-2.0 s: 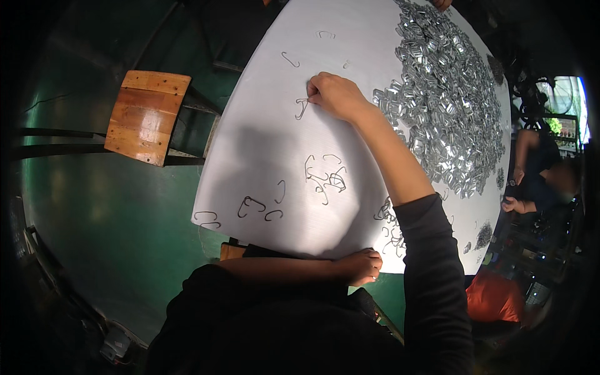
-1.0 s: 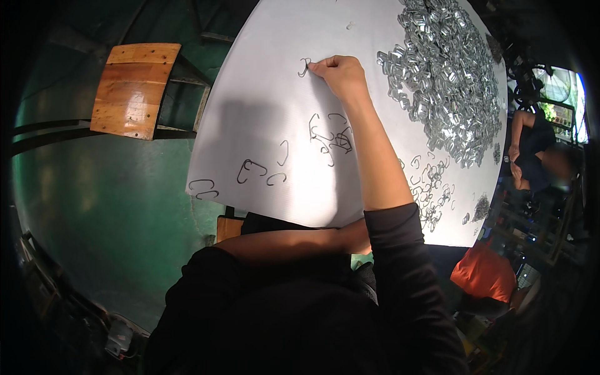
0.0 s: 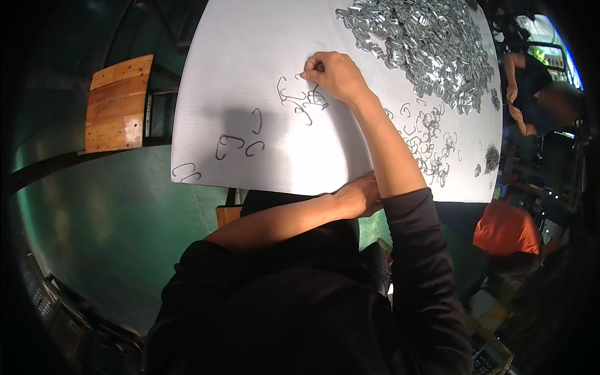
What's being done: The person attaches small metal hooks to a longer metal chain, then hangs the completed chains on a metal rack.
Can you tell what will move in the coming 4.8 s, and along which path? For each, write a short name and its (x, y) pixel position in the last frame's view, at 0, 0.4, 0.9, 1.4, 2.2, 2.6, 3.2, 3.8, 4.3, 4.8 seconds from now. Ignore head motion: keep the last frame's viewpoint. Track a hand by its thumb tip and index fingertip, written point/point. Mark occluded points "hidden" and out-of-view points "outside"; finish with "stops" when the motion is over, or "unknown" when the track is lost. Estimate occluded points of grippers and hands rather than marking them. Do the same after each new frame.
tangled cluster of wire hooks: (302, 97) (302, 97) (302, 97) (302, 97) (300, 99) (250, 89) (259, 79) (239, 88) stops
pinch of thin dark wire hooks: (301, 75) (384, 67) hidden hidden hidden hidden hidden hidden hidden hidden
left hand: (385, 205)/(392, 198) (380, 206)/(389, 199) (371, 207)/(377, 203) (355, 213)/(364, 212) (380, 211)/(381, 206) (384, 210)/(381, 207) (385, 210)/(388, 203) (384, 207)/(395, 187) (385, 202)/(384, 195) (386, 207)/(382, 200)
right hand: (305, 71)/(312, 74) (396, 56)/(387, 55) (489, 103)/(483, 112) (501, 152)/(498, 156) (312, 126)/(316, 87) (232, 92)/(227, 59) (248, 96)/(247, 54) (265, 107)/(257, 94) (224, 138)/(220, 132) (190, 161)/(192, 156)

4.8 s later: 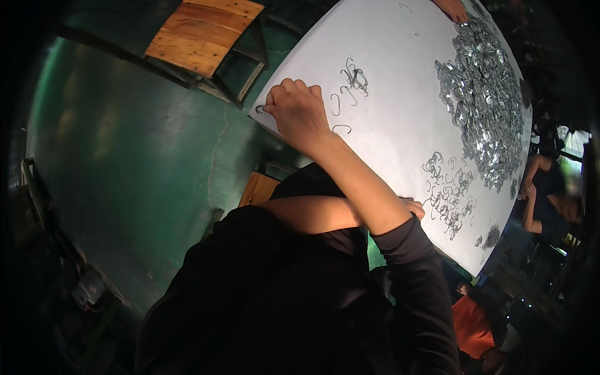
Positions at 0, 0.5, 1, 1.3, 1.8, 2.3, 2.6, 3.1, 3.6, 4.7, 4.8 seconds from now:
chain of metal buckles and hooks: hidden hidden hidden hidden hidden hidden (404, 230) (400, 232) (408, 238) (420, 241) (420, 238)
small bunch of wire hooks: (262, 110) (347, 91) (336, 97) (327, 98) (365, 58) (382, 40) stops
left hand: (410, 234)/(409, 227) (408, 232)/(407, 226) (407, 232)/(404, 226) (407, 233)/(407, 228) (407, 236)/(425, 223) (403, 232)/(409, 228) (402, 233)/(404, 231) (396, 232)/(403, 230) (400, 243)/(409, 240) (413, 236)/(429, 231) (415, 232)/(432, 227)
right hand: (269, 110)/(275, 106) (347, 94)/(351, 96) (344, 102)/(349, 102) (332, 107)/(341, 107) (367, 67)/(373, 66) (352, 62)/(355, 50) (350, 74)/(360, 56) (458, 208)/(459, 206) (455, 189)/(456, 187) (420, 249)/(420, 247) (419, 250)/(419, 248)

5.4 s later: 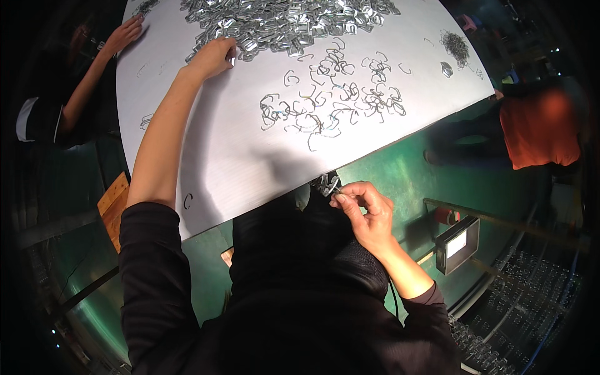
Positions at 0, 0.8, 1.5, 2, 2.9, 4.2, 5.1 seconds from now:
silver metal buckle: (232, 60) (337, 180) (332, 187) (332, 188) (339, 201) hidden hidden
silver metal buckle: hidden hidden hidden hidden hidden (212, 74) (338, 178)
left hand: (227, 64)/(229, 55) (332, 189)/(332, 181) (322, 198)/(322, 190) (321, 197)/(323, 189) (329, 211)/(332, 199) (216, 75)/(209, 64) (330, 185)/(337, 171)
right hand: (338, 197)/(341, 193) (335, 192)/(339, 186) (357, 92)/(361, 91) (346, 90)/(352, 88) (329, 85)/(331, 80) (342, 194)/(343, 193) (335, 190)/(341, 186)

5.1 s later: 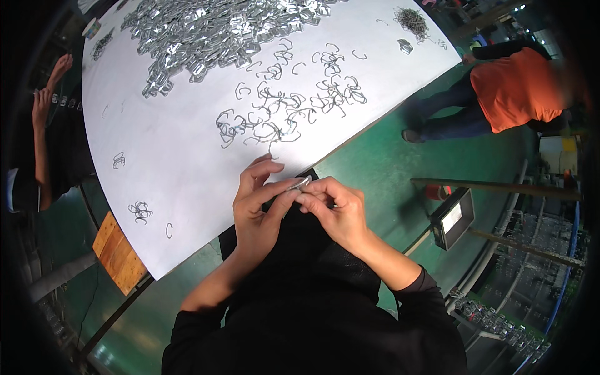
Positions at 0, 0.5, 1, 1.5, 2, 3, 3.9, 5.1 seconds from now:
chain of metal buckles and hooks: (300, 185) (302, 190) (301, 196) (299, 200) (300, 203) (311, 191) (409, 206) (474, 329)
silver metal buckle: (300, 184) (311, 202) (313, 208) (312, 214) (312, 214) (311, 190) (491, 187) (525, 350)
C-shaped wire hook: hidden hidden hidden hidden (292, 52) (327, 190) (518, 193) hidden
left hand: (294, 192)/(297, 177) (304, 213)/(308, 198) (305, 221)/(311, 205) (305, 227)/(309, 209) (306, 225)/(309, 207) (304, 202)/(311, 184) (254, 169)/(251, 143) (234, 120)/(248, 113)
right hand: (302, 196)/(306, 190) (345, 54)/(345, 54) (318, 65)/(308, 57) (293, 43)/(295, 42) (293, 55)/(299, 53) (334, 197)/(334, 196) (522, 204)/(518, 202) unknown

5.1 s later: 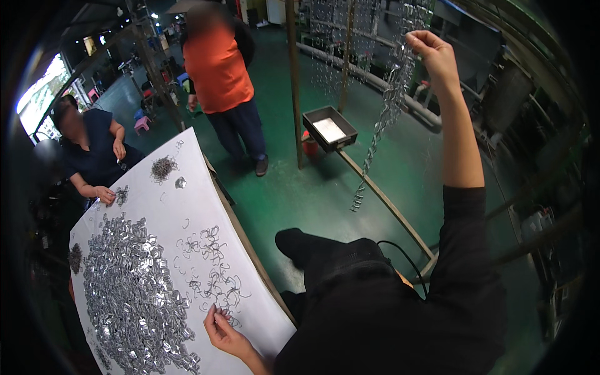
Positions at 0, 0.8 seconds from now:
chain of metal buckles and hooks: (382, 127) (438, 138)
silver metal buckle: (401, 52) (469, 62)
C-shaped wire hook: (407, 38) (475, 50)
left hand: (216, 315)/(213, 307) (253, 274)/(253, 264)
right hand: (406, 36)/(405, 37) (476, 51)/(475, 53)

